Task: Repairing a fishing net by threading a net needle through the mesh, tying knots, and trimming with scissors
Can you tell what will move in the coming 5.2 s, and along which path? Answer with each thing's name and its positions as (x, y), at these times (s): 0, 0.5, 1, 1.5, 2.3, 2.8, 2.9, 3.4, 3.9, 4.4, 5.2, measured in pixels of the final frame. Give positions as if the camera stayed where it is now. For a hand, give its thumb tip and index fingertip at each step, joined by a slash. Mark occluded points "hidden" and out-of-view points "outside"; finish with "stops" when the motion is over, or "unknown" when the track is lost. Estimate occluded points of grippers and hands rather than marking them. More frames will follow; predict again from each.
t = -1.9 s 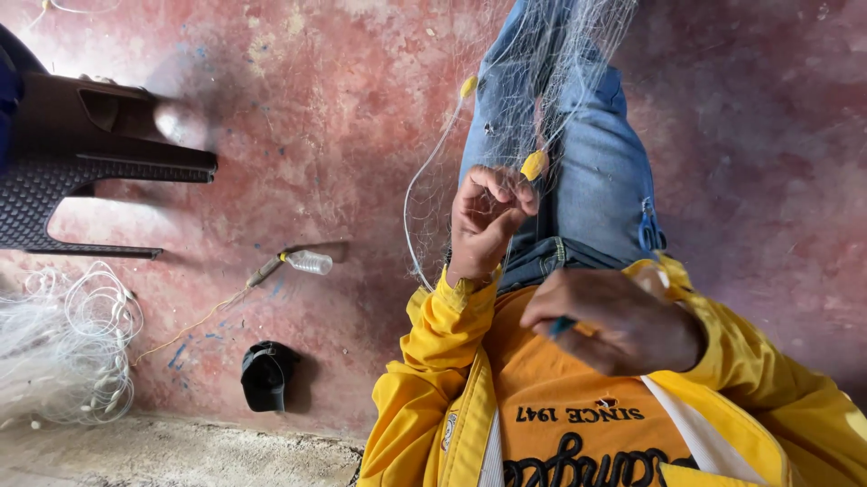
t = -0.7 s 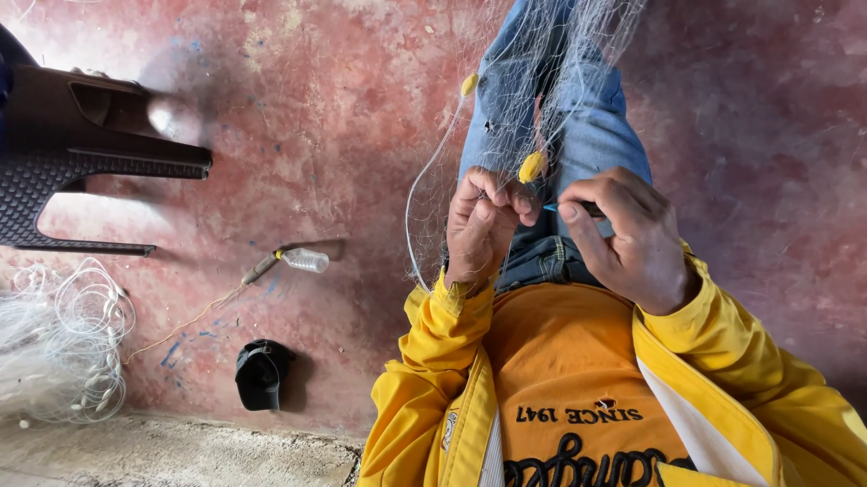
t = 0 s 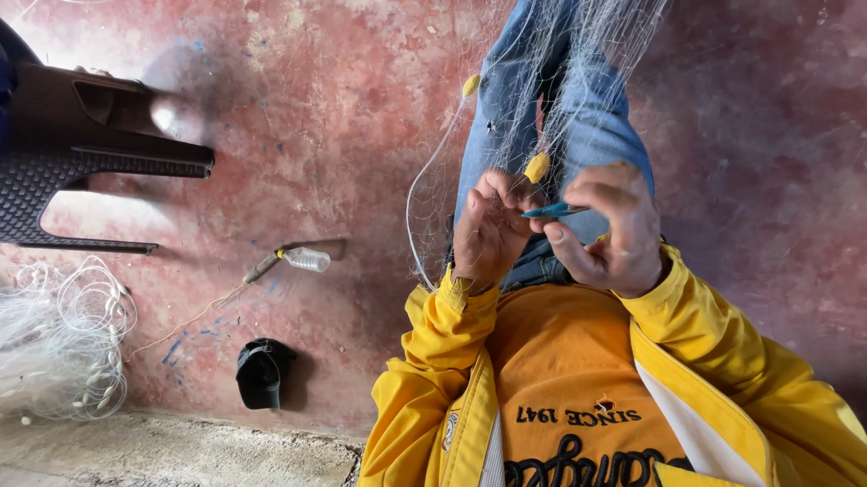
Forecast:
blue net needle: (555, 211) (542, 232) (591, 391) (741, 424) (732, 242) (646, 235) (635, 243) (627, 245) (646, 199) (660, 192) (671, 180)
fishing net with yellow floats: (534, 116) (534, 116) (541, 115) (545, 111) (532, 111) (537, 111) (535, 109) (542, 106) (576, 101) (593, 97) (589, 88)
left hand: (470, 195)/(508, 199) (497, 217)/(516, 205) (546, 216)/(520, 203) (555, 220)/(520, 204) (476, 208)/(472, 201) (473, 216)/(466, 211) (474, 214)/(467, 210) (463, 192)/(459, 186) (529, 189)/(526, 184) (526, 162)/(573, 128) (503, 167)/(515, 181)
right hand: (548, 227)/(566, 193) (536, 267)/(519, 269) (592, 389)/(566, 388) (742, 422)/(721, 440) (736, 252)/(713, 251) (653, 244)/(633, 231) (642, 252)/(621, 241) (629, 250)/(603, 243) (648, 212)/(621, 169) (628, 199)/(622, 200) (643, 190)/(635, 188)

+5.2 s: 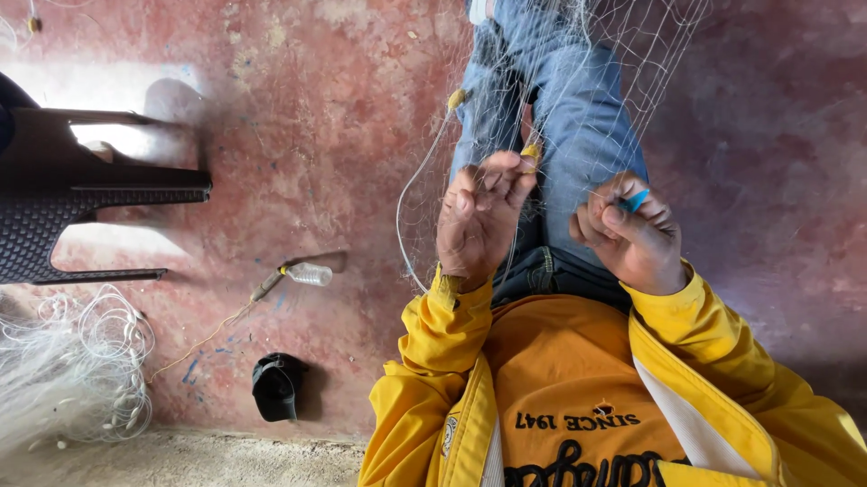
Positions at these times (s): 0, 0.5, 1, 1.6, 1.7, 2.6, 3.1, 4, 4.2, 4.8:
blue net needle: (633, 202) (650, 194) (659, 366) (622, 373) (586, 287) (544, 193) (534, 211) (510, 272) (511, 292) (539, 236)
fishing net with yellow floats: (542, 115) (519, 111) (503, 118) (499, 125) (499, 125) (509, 129) (509, 128) (524, 128) (515, 130) (516, 130)
left hand: (463, 199)/(479, 210) (464, 202)/(476, 209) (453, 219)/(451, 219) (457, 223)/(454, 222) (462, 222)/(456, 224) (490, 242)/(480, 241) (498, 235)/(494, 234) (502, 231)/(487, 231) (514, 230)/(481, 238) (518, 235)/(488, 240)
right hand: (606, 213)/(598, 211) (656, 204)/(633, 159) (650, 357)/(617, 362) (638, 372)/(590, 373) (598, 279)/(573, 266) (552, 187)/(554, 191) (524, 220)/(518, 207) (510, 309)/(491, 299) (522, 291)/(503, 278) (545, 238)/(540, 221)

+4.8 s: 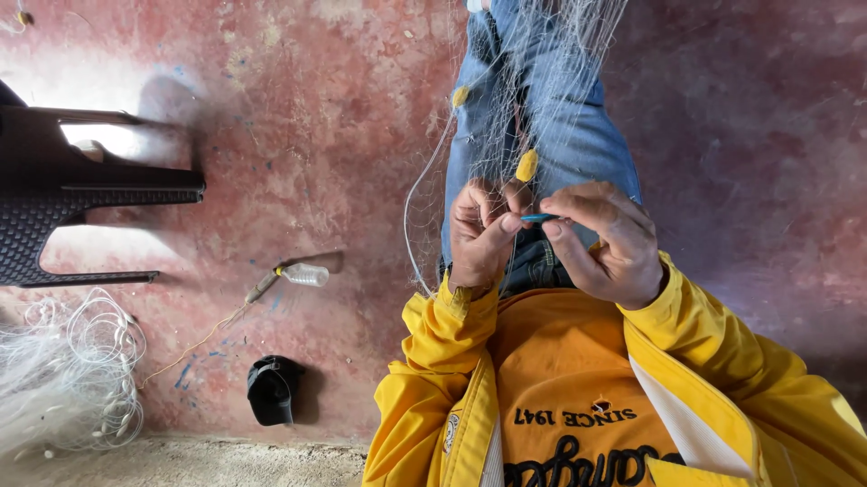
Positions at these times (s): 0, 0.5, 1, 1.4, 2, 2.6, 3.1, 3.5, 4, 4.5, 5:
blue net needle: (542, 218) (565, 263) (553, 336) (535, 300) (569, 309) (602, 323) (541, 318) (544, 327) (601, 273) (610, 266) (575, 221)
fishing net with yellow floats: (518, 115) (519, 116) (515, 116) (510, 117) (510, 121) (512, 118) (515, 117) (516, 118) (508, 118) (502, 119) (473, 122)
left hand: (520, 220)/(490, 226) (511, 212)/(493, 217) (481, 210)/(483, 209) (480, 210)/(481, 209) (518, 215)/(488, 214) (528, 201)/(484, 218) (507, 208)/(482, 225) (518, 204)/(487, 226) (460, 205)/(471, 207) (472, 207)/(465, 207) (434, 200)/(415, 209)
right hand: (547, 221)/(543, 203) (586, 284)/(562, 292) (555, 335)/(538, 341) (544, 299)/(519, 293) (571, 307)/(548, 308) (600, 321)/(583, 326) (547, 317)/(525, 318) (547, 324)/(523, 326) (608, 281)/(591, 274) (611, 268)/(603, 264) (579, 234)/(577, 214)

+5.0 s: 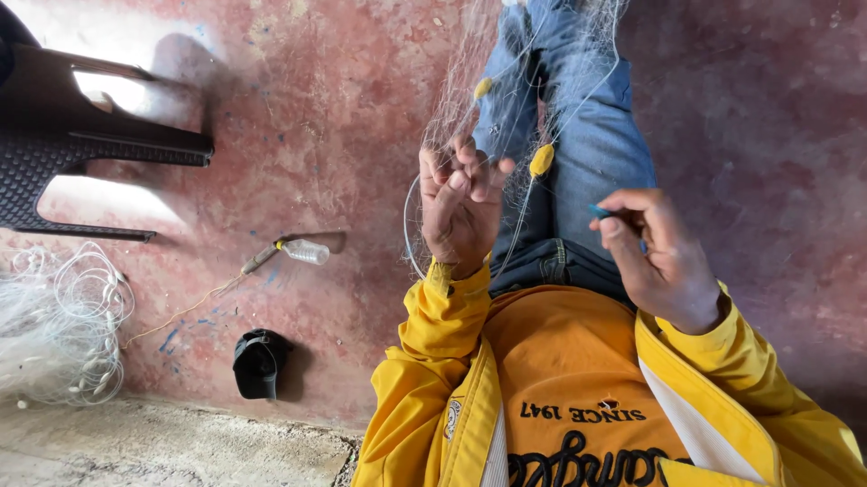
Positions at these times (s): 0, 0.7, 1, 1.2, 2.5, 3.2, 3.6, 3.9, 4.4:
blue net needle: (606, 214) (626, 217) (663, 242) (622, 285) (557, 197) (585, 221) (632, 297) (663, 333) (640, 366)
fishing net with yellow floats: (518, 103) (523, 109) (527, 105) (535, 104) (549, 107) (544, 109) stops
left hand: (467, 178)/(446, 185) (486, 190)/(466, 197) (488, 188)/(467, 188) (503, 189)/(476, 188) (487, 173)/(510, 201) (514, 198)/(495, 204) (509, 189)/(492, 198) (525, 195)/(489, 201) (540, 188)/(490, 203)
right hand: (609, 227)/(607, 208) (599, 220)/(618, 233) (648, 259)/(626, 245) (624, 300)/(579, 272) (542, 202)/(532, 190) (567, 222)/(566, 191) (595, 306)/(583, 297) (626, 344)/(606, 323) (596, 362)/(588, 361)

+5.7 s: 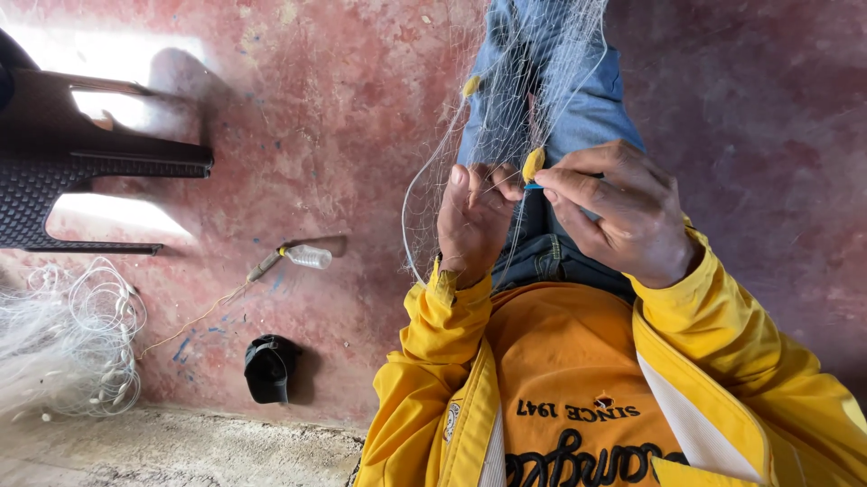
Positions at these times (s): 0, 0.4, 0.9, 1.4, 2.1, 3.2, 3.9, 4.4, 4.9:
blue net needle: (555, 183) (551, 179) (551, 177) (579, 224) (603, 214) (545, 184) (655, 231) (602, 222) (561, 279)
fishing net with yellow floats: (520, 108) (521, 109) (528, 106) (519, 108) (523, 109) (533, 94) (531, 100) stops
left hand: (459, 170)/(481, 205) (458, 171)/(479, 206) (475, 165)/(502, 199) (460, 159)/(484, 194) (498, 184)/(492, 199) (510, 166)/(491, 204) (518, 176)/(499, 203) (506, 176)/(510, 172) (498, 170)/(519, 155)
right hand: (550, 182)/(537, 174) (544, 180)/(536, 173) (539, 186)/(526, 170) (586, 224)/(576, 215) (557, 207)/(558, 201) (545, 180)/(542, 178) (645, 238)/(626, 228) (570, 217)/(564, 209) (538, 278)/(526, 278)

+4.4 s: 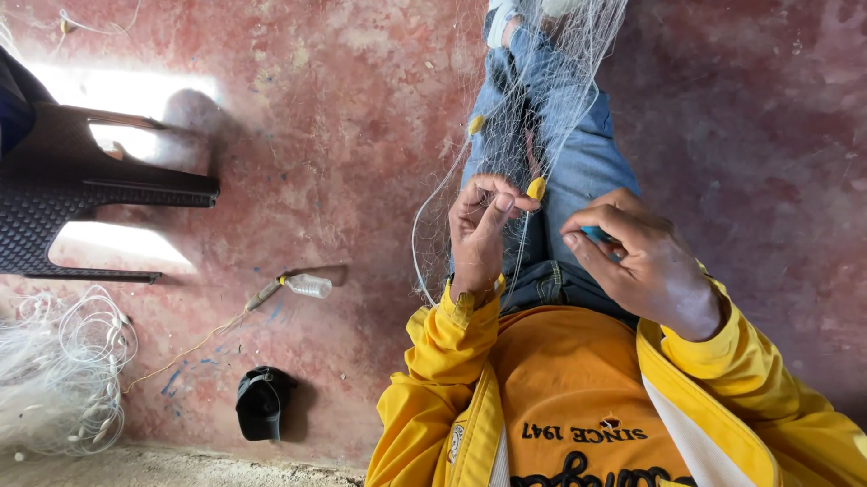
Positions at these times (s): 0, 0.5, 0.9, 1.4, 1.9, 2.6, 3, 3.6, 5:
blue net needle: (599, 237) (562, 292) (547, 311) (541, 328) (567, 351) (626, 275) (677, 373) (632, 352) (657, 430)
fishing net with yellow floats: (528, 129) (525, 128) (521, 129) (521, 128) (523, 123) (490, 118) (477, 120) (439, 115) (460, 110)
left hand: (508, 197)/(512, 194) (501, 191)/(520, 179) (499, 191)/(517, 181) (516, 196)/(520, 182) (530, 186)/(520, 184) (424, 189)/(428, 187) (399, 196)/(406, 189) (340, 197)/(348, 185) (358, 217)/(366, 201)
right hand: (569, 233)/(563, 225) (541, 291)/(529, 291) (535, 315)/(532, 319) (531, 333)/(524, 335) (532, 349)/(517, 356) (619, 295)/(592, 262) (676, 369)/(621, 364) (648, 349)/(588, 328) (626, 458)/(638, 448)

